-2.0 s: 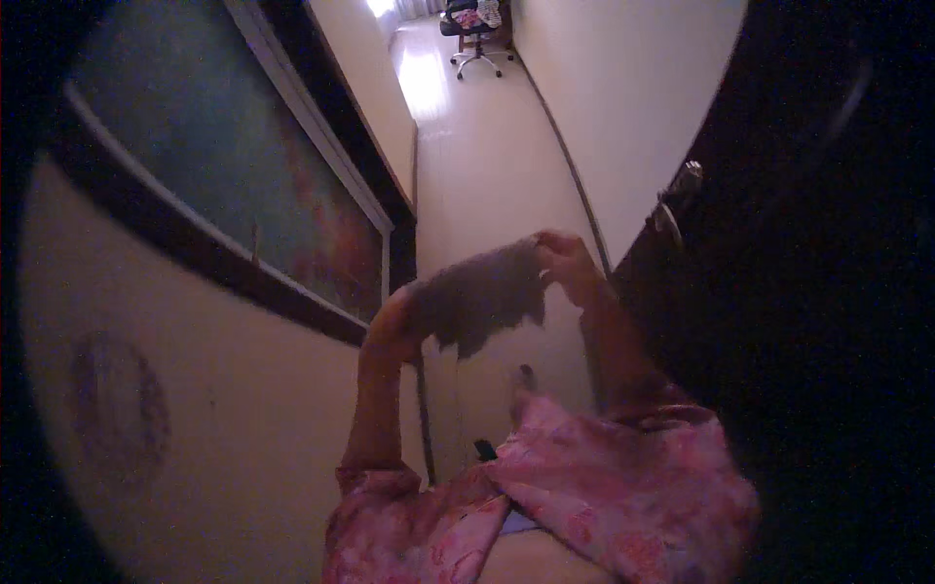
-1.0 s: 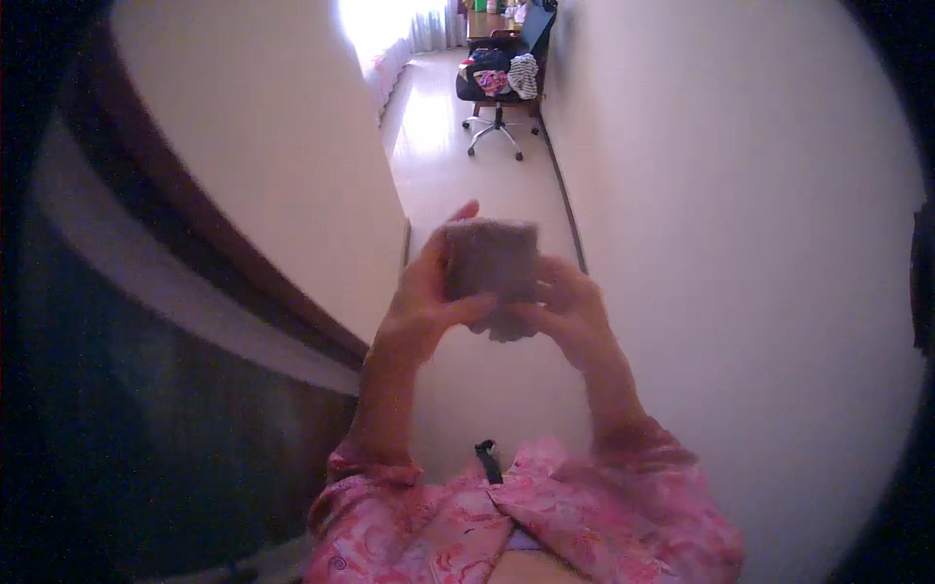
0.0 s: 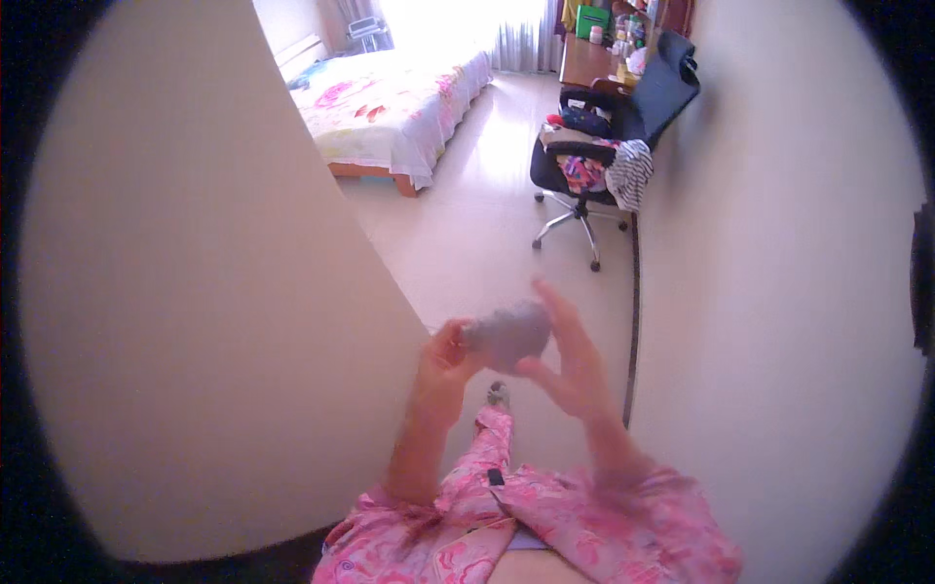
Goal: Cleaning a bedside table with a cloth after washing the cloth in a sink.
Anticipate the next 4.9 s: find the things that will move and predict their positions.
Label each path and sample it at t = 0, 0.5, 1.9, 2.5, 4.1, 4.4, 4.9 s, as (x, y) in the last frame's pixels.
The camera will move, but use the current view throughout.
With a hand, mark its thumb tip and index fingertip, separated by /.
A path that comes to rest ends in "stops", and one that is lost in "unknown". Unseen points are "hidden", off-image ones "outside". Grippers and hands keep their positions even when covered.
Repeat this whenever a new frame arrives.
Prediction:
gray cleaning cloth: (507, 336) (434, 176) (400, 118) (374, 121) (313, 139) (298, 143) (302, 159)
left hand: (492, 351)/(486, 324) (415, 124)/(417, 129) (406, 92)/(405, 93) (375, 99)/(371, 98) (309, 119)/(308, 122) (306, 127)/(307, 129) (295, 142)/(295, 145)
right hand: (531, 349)/(542, 294) (430, 136)/(435, 128) (408, 91)/(405, 96) (374, 93)/(378, 98) (311, 119)/(309, 121) (299, 123)/(298, 125) (298, 144)/(301, 142)

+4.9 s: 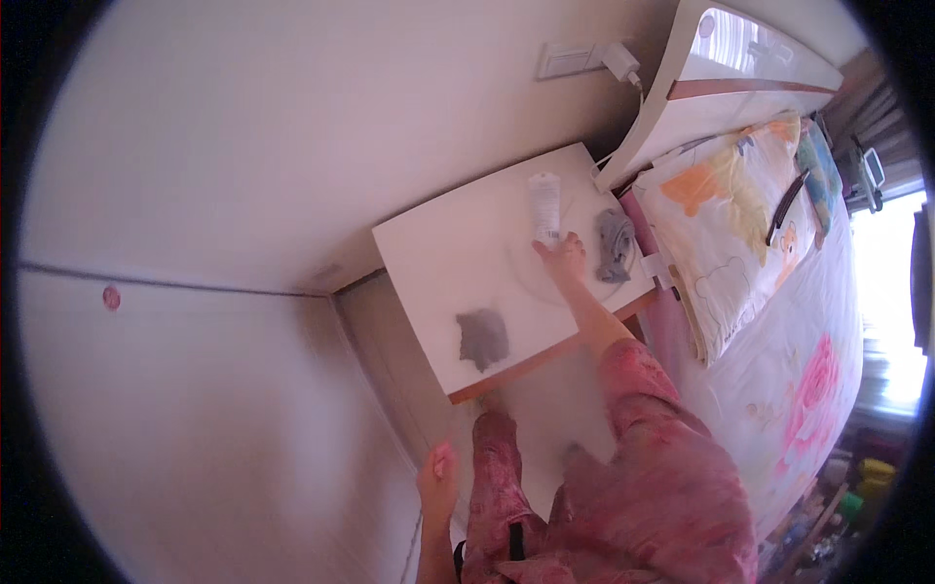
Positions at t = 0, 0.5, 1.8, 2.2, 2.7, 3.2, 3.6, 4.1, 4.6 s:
gray cleaning cloth: (482, 337) (482, 337) (482, 337) (525, 344) (536, 339) (563, 307) (563, 307) (548, 324) (672, 252)
white lotion tube: (545, 209) (688, 266) (769, 242) stops
bunch of gray socks: (614, 244) (614, 244) (614, 244) (614, 244) (639, 246) (809, 290) (796, 296) stops
white charging cable: (519, 277) (519, 277) (752, 204) (718, 185) stops
cotton swab: hidden hidden (640, 209) (640, 209) (640, 209) (640, 209) (586, 253) (501, 317) (503, 342)
left hand: (450, 456)/(446, 446) (492, 363)/(485, 360) (709, 366)/(712, 339) (567, 322)/(554, 306) (551, 346)/(521, 333) (607, 245)/(600, 242) (602, 221)/(595, 219) (480, 336)/(476, 334) (503, 352)/(489, 350)
right hand: (540, 246)/(569, 238) (664, 303)/(675, 301) (818, 222)/(820, 225) (687, 250)/(692, 240) (632, 270)/(641, 260) (805, 301)/(820, 289) (656, 333)/(660, 314) (530, 370)/(521, 346) (657, 273)/(668, 251)

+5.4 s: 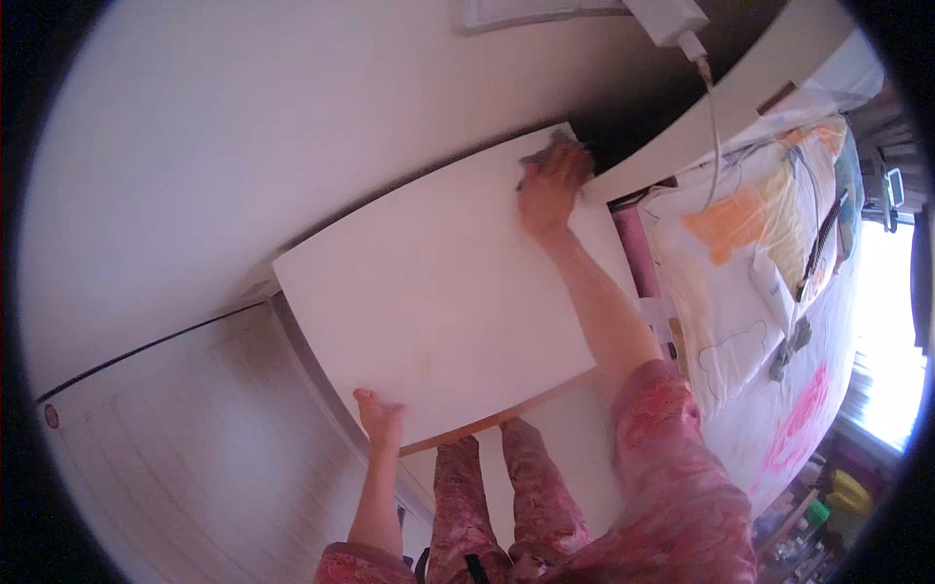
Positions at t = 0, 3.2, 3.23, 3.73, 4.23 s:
gray cleaning cloth: (555, 158) (559, 306) (571, 303) (401, 418) (418, 424)
cotton swab: hidden (365, 532) (366, 532) (379, 534) (392, 527)
left hand: (401, 406)/(374, 394) (392, 521)/(390, 530) (391, 521)/(390, 530) (398, 519)/(398, 528) (411, 513)/(407, 521)
right hand: (527, 167)/(558, 143) (579, 299)/(575, 275) (598, 293)/(595, 267) (447, 399)/(437, 380) (424, 428)/(419, 405)

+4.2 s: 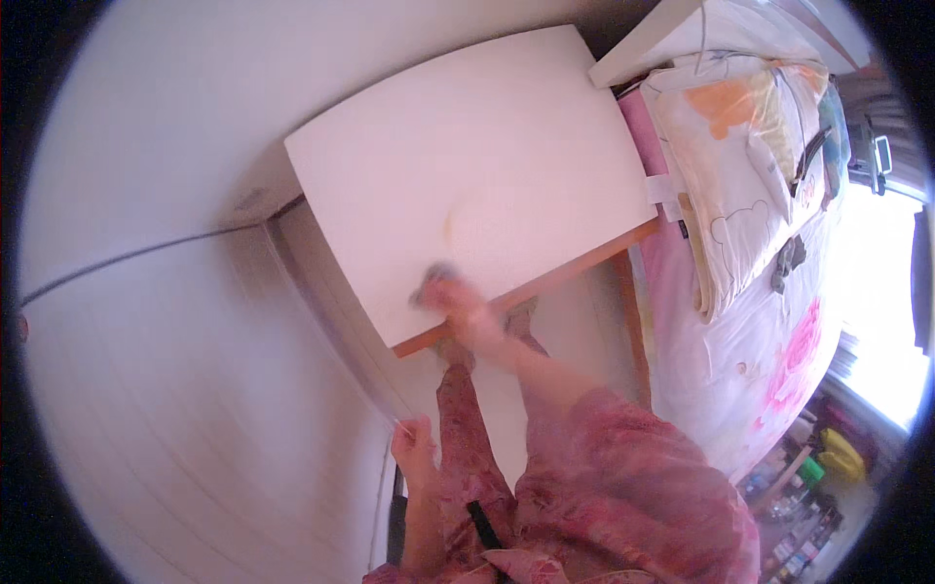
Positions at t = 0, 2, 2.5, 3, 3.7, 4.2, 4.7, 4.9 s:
gray cleaning cloth: (437, 285) (481, 168) (554, 98) (358, 258) (435, 281) (366, 341) (391, 368) (389, 369)
cotton swab: (403, 428) (423, 432) (398, 444) (402, 448) (406, 450) (379, 453) (343, 385) (366, 375)
left hand: (422, 417)/(418, 428) (444, 425)/(440, 434) (415, 431)/(415, 443) (417, 437)/(418, 448) (421, 439)/(421, 450) (397, 444)/(398, 453) (364, 375)/(366, 365) (376, 372)/(389, 366)
right hand: (436, 310)/(429, 288) (485, 177)/(475, 162) (559, 108)/(558, 79) (382, 282)/(353, 278) (452, 291)/(434, 280) (379, 345)/(363, 338) (391, 348)/(381, 335) (392, 380)/(384, 344)

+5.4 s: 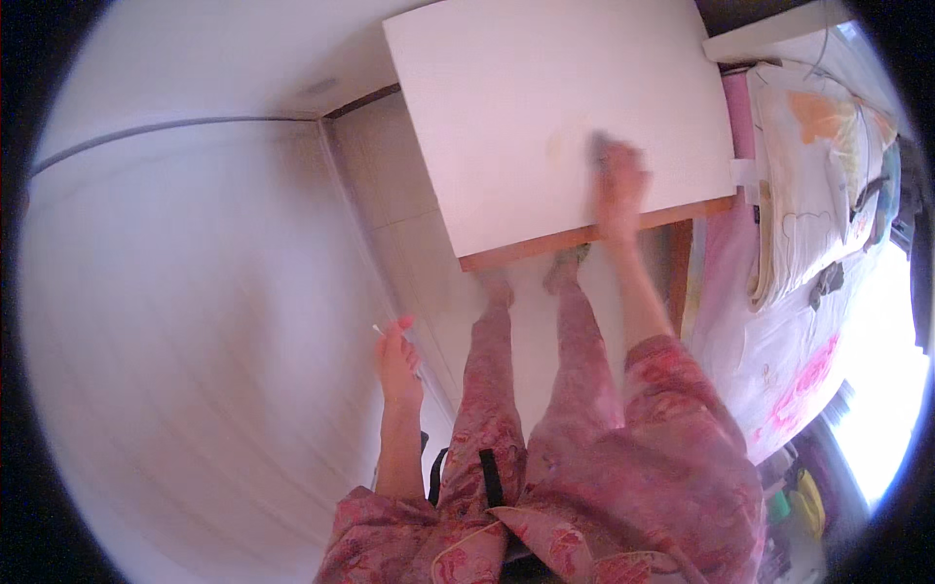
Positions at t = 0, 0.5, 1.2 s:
gray cleaning cloth: (602, 152) (587, 223) (502, 256)
cotton swab: (380, 331) (400, 330) (415, 322)
left hand: (394, 321)/(411, 321) (419, 323)/(432, 327) (433, 315)/(447, 319)
right hand: (602, 174)/(611, 148) (588, 236)/(587, 214) (503, 262)/(508, 243)

